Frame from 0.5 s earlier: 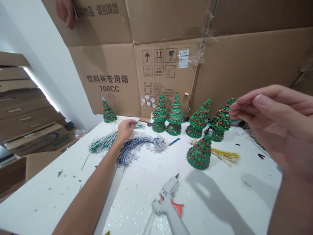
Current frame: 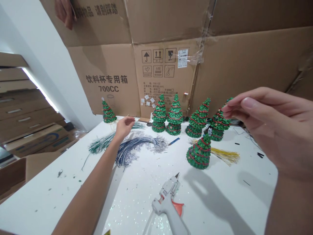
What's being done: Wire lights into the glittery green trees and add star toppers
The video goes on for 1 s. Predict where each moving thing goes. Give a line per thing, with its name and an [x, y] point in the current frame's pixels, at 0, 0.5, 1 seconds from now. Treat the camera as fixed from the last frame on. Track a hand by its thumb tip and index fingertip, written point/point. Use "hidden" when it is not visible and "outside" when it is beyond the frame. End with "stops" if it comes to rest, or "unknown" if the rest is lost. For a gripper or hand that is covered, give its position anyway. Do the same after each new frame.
thin green light wire: [132, 120] [137, 126] [139, 124]
left hand: [137, 122]/[135, 119] [140, 130]/[139, 127] [142, 128]/[141, 124]
right hand: [237, 102]/[235, 104] [235, 101]/[230, 107] [249, 99]/[241, 106]

